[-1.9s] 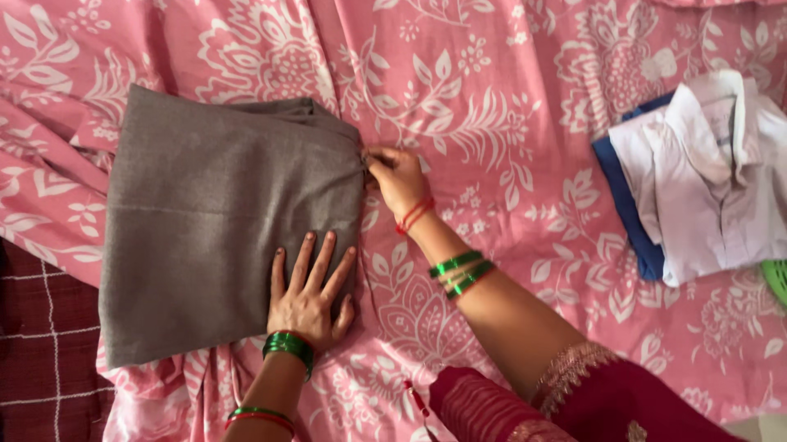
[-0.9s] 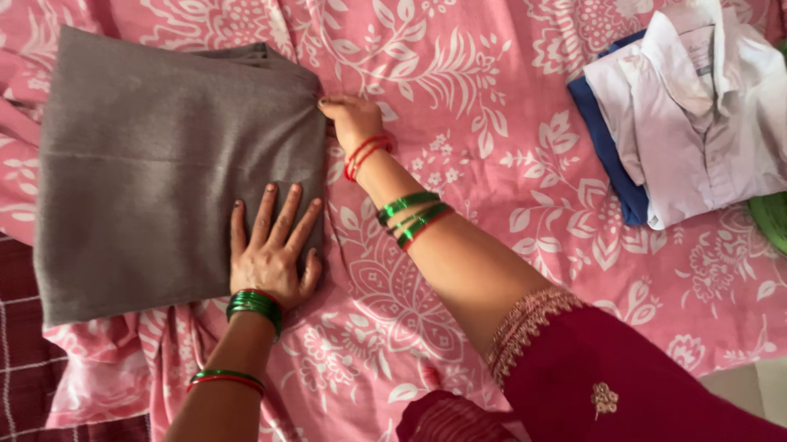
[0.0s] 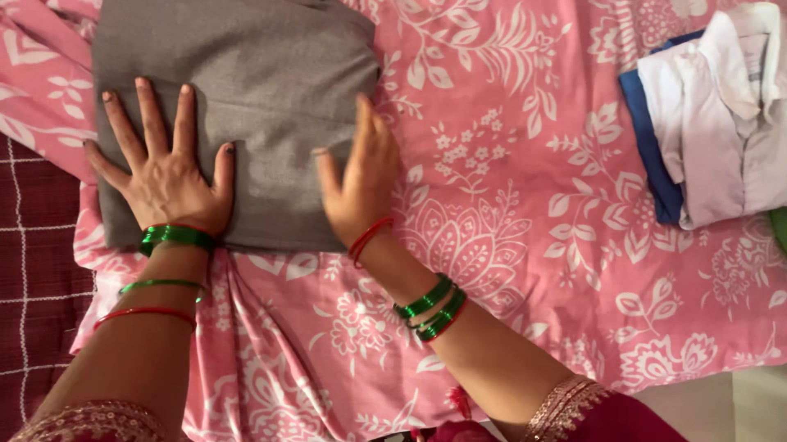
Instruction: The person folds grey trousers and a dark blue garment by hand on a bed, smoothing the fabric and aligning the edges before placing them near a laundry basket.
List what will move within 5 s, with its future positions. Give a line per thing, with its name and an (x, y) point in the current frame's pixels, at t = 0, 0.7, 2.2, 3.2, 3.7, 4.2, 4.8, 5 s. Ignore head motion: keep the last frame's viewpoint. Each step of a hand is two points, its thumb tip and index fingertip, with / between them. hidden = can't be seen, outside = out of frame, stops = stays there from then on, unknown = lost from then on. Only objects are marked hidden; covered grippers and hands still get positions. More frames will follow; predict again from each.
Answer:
grey trousers: (234, 120) (234, 120) (234, 120) (234, 120) (234, 120) (234, 120) (241, 146) (234, 128)
left hand: (232, 147)/(185, 87) (217, 156)/(183, 94) (226, 153)/(185, 90) (217, 150)/(186, 89) (217, 157)/(187, 96) (221, 160)/(194, 102) (326, 201)/(328, 184) (316, 191)/(307, 171)
right hand: (319, 153)/(355, 103) (217, 117)/(199, 45) outside (276, 74)/(269, 10) (282, 83)/(276, 18) (294, 173)/(308, 110) (325, 200)/(364, 162) (319, 188)/(347, 168)

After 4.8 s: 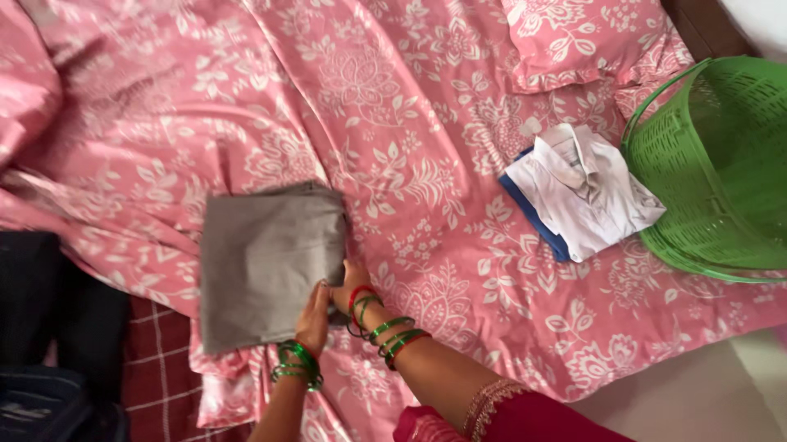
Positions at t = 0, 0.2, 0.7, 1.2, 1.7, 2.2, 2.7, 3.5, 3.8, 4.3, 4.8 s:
grey trousers: (271, 266) (265, 258) (231, 279) (203, 381) outside (394, 340) outside (548, 220) (534, 205) (557, 197) (573, 165)
left hand: (322, 286)/(325, 277) (313, 280)/(309, 272) (243, 309)/(224, 308) (230, 346)/(220, 322) (243, 405)/(236, 352) (351, 316)/(338, 271) (736, 200)/(664, 195) (448, 215)/(432, 197) (449, 186)/(441, 150) (511, 147)/(519, 126) (538, 150)/(545, 128)
right hand: (324, 287)/(344, 259) (318, 280)/(335, 265) (217, 373)/(227, 352) (150, 369)/(141, 314) (331, 254)/(338, 251) (554, 104)/(546, 121) (689, 215)/(622, 233) (707, 231)/(633, 238) (640, 243)/(596, 242) (603, 241)/(570, 255) (604, 203)/(608, 220)

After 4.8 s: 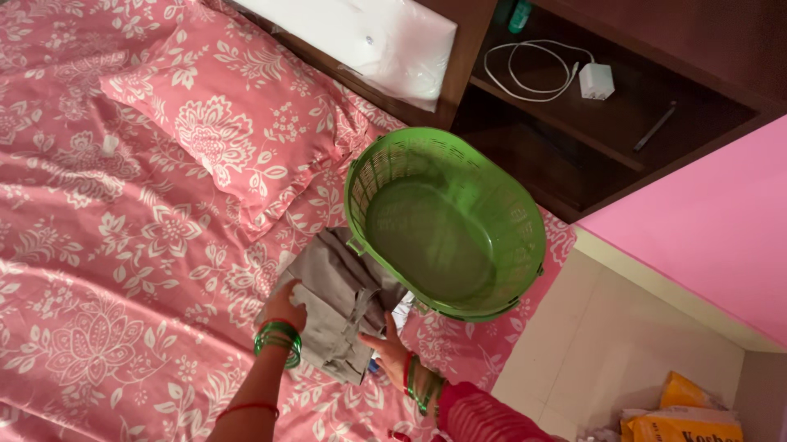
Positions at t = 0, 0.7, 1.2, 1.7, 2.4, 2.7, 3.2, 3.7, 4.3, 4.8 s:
grey trousers: (334, 301) (363, 310) stops
left hand: (301, 306)/(297, 280) (308, 372)/(298, 353) outside outside outside outside outside outside outside outside
right hand: (362, 337)/(390, 316) (331, 371)/(350, 339) outside outside outside outside outside outside outside outside

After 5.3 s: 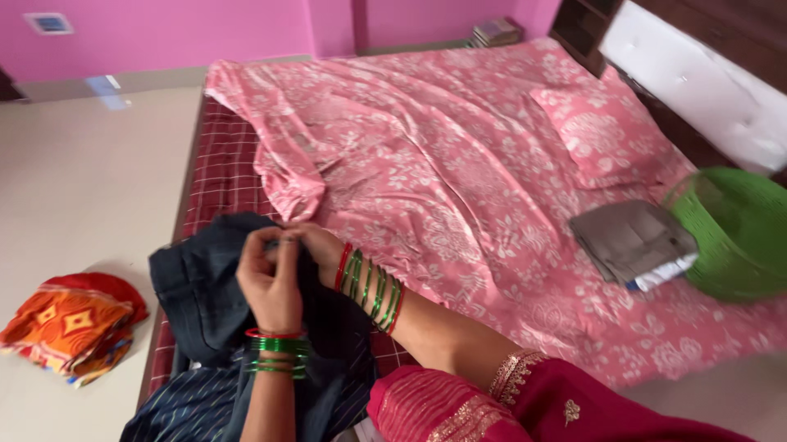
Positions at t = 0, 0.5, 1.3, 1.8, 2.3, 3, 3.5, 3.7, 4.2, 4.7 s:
dark blue trousers: (240, 295) (356, 216) (513, 210) (509, 220) (505, 205) (528, 192) (551, 153) (554, 169) (571, 142) (575, 122)
left hand: (289, 240)/(287, 241) (294, 199)/(282, 200) (468, 112)/(455, 111) (433, 136)/(431, 135) (469, 158)/(466, 148) (451, 183)/(439, 181) (473, 89)/(471, 72) (468, 117)/(460, 94) (450, 110)/(445, 107) (518, 71)/(499, 47)
right hand: (284, 236)/(273, 238) (380, 152)/(358, 130) (481, 131)/(473, 104) (471, 174)/(463, 115) (525, 120)/(525, 92) (580, 84)/(578, 71) (617, 90)/(609, 98) (598, 101)/(589, 119) (626, 69)/(612, 55) (623, 60)/(631, 37)

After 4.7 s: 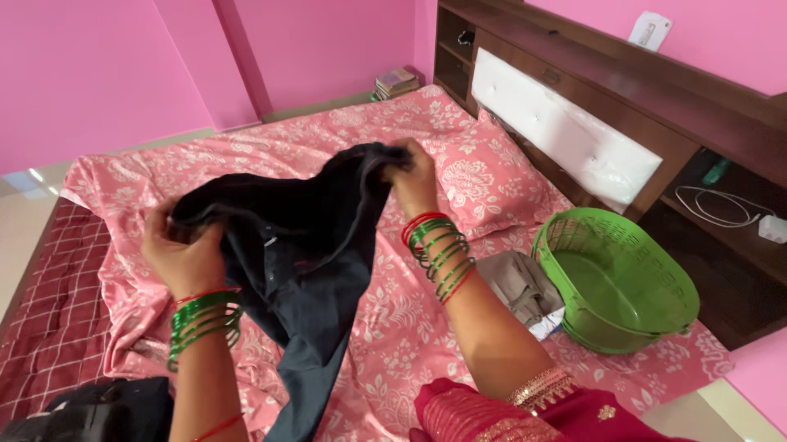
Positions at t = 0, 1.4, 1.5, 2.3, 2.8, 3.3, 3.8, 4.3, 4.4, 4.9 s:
dark blue trousers: (307, 264) (316, 297) (318, 298) (318, 295) (370, 286) (342, 289) (293, 319) (342, 292) (342, 290) (332, 296)
left hand: (225, 217)/(189, 196) (256, 219)/(230, 193) (245, 219)/(211, 198) (240, 233)/(189, 208) (318, 322)/(321, 280) (240, 275)/(220, 278) (197, 230)/(182, 230) (188, 272)/(183, 279) (174, 282)/(179, 286) (252, 227)/(238, 235)
right hand: (385, 173)/(386, 150) (334, 255)/(351, 251) (340, 262)/(363, 255) (354, 236)/(356, 229) (388, 168)/(374, 161) (403, 185)/(386, 179) (364, 303)/(361, 287) (411, 196)/(412, 178) (421, 186)/(422, 163) (329, 182)/(339, 172)

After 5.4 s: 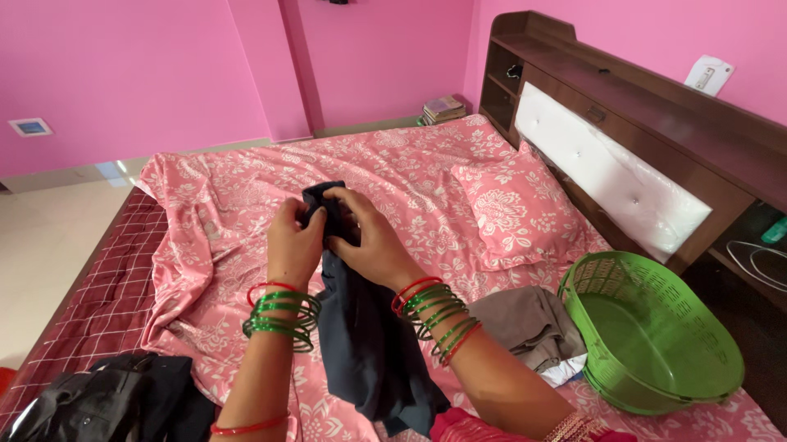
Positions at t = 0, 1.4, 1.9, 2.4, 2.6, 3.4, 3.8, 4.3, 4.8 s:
dark blue trousers: (366, 331) (308, 240) (273, 284) (265, 285) (265, 288) (272, 298) (260, 296) (261, 293) (252, 293)
left hand: (321, 210)/(308, 216) (193, 168)/(186, 131) (210, 146)/(185, 95) (214, 149)/(193, 104) (217, 153)/(207, 125) (215, 175)/(200, 158) (211, 172)/(196, 155) (223, 175)/(203, 164) (214, 178)/(199, 160)
right hand: (329, 241)/(327, 195) (408, 206)/(402, 192) (344, 282)/(333, 272) (314, 289)/(326, 271) (309, 296)/(318, 278) (314, 296)/(318, 284) (298, 310)/(301, 291) (298, 305)/(300, 290) (287, 315)/(288, 298)

